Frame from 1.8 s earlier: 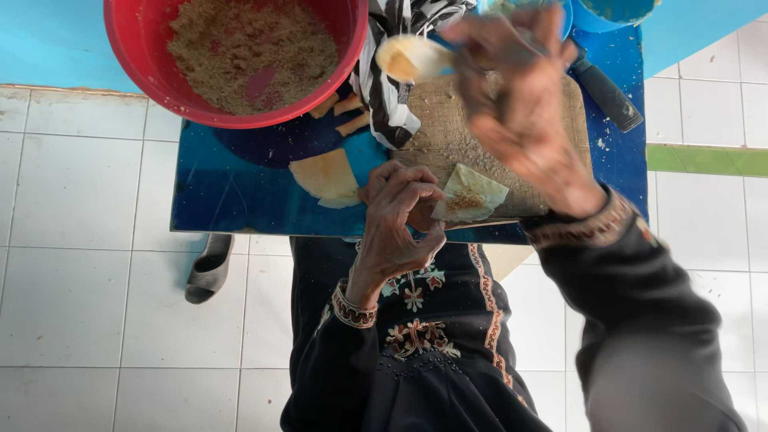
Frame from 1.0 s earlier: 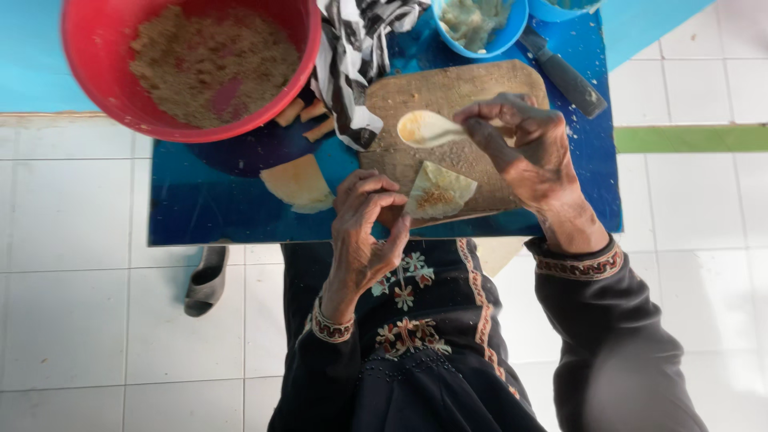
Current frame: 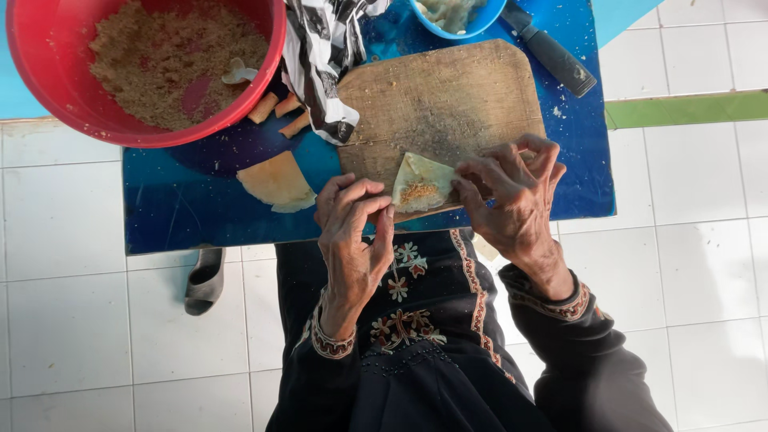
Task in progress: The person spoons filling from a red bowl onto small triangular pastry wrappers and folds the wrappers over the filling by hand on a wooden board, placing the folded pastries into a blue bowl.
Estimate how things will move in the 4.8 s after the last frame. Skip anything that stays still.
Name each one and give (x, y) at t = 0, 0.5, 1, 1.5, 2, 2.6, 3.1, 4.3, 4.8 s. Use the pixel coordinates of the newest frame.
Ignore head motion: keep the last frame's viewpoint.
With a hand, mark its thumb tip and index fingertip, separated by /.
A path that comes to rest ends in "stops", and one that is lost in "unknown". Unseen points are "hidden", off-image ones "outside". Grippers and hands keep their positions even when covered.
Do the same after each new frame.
pastry wrapper with filling: (421, 186) (420, 185) (417, 182) (418, 183) (414, 179) (412, 175) (412, 171) stops
left hand: (392, 207)/(386, 199) (406, 206)/(402, 194) (412, 204)/(410, 192) (413, 218)/(412, 203) (406, 208)/(408, 193) (408, 191)/(410, 180) (406, 202)/(413, 184) (405, 190)/(405, 162) (400, 187)/(399, 169)
right hand: (460, 187)/(465, 172) (445, 184)/(450, 175) (438, 200)/(435, 185) (444, 218)/(429, 193) (428, 226)/(420, 194) (421, 194)/(427, 182) (426, 212)/(424, 178) (421, 187)/(415, 165) (420, 179)/(414, 156)

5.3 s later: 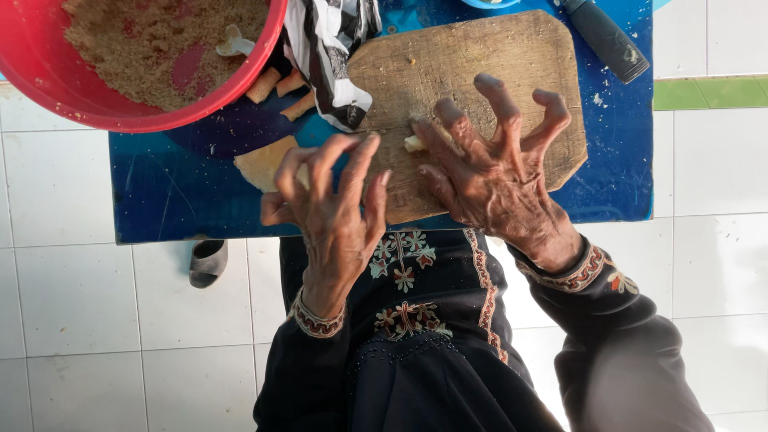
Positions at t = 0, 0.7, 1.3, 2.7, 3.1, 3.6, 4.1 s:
pastry wrapper with filling: (416, 143) (419, 126) (364, 227) (359, 261) (361, 266) (324, 258) (318, 248)
small rolled pastry: (299, 107) (299, 107) (299, 107) (299, 107) (299, 107) (299, 107) (316, 97)
left hand: (385, 169)/(373, 137) (343, 217)/(321, 197) (384, 231)/(357, 217) (368, 270)/(342, 258) (367, 272)/(343, 263) (334, 267)/(308, 257) (322, 257)/(302, 236)
right hand: (423, 169)/(426, 124) (423, 141)/(432, 113) (376, 240)/(375, 216) (360, 273)/(352, 243) (361, 267)/(355, 246) (353, 192)/(328, 184) (322, 108)/(283, 55)

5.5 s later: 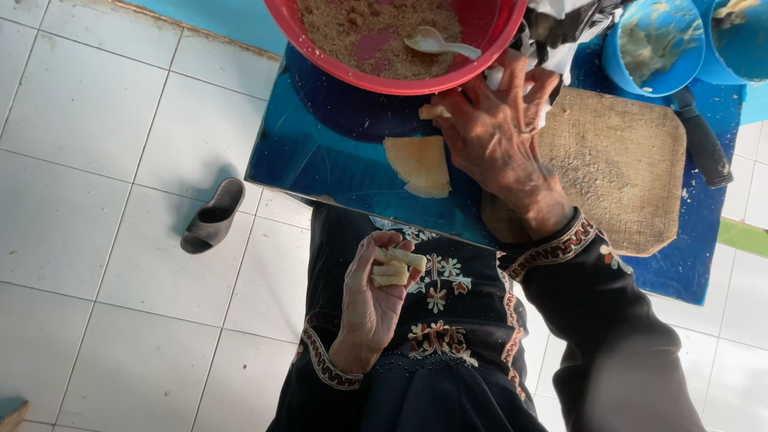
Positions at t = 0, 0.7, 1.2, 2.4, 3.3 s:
pastry wrapper with filling: (402, 257) (402, 293) hidden hidden hidden
left hand: (365, 240)/(387, 238) (385, 270)/(411, 275) (363, 182)/(390, 177) (394, 146)/(387, 138) (399, 160)/(389, 123)
right hand: (444, 118)/(438, 100) (401, 326)/(403, 304) (449, 293)/(447, 282) (460, 204)/(461, 195) (420, 161)/(422, 157)

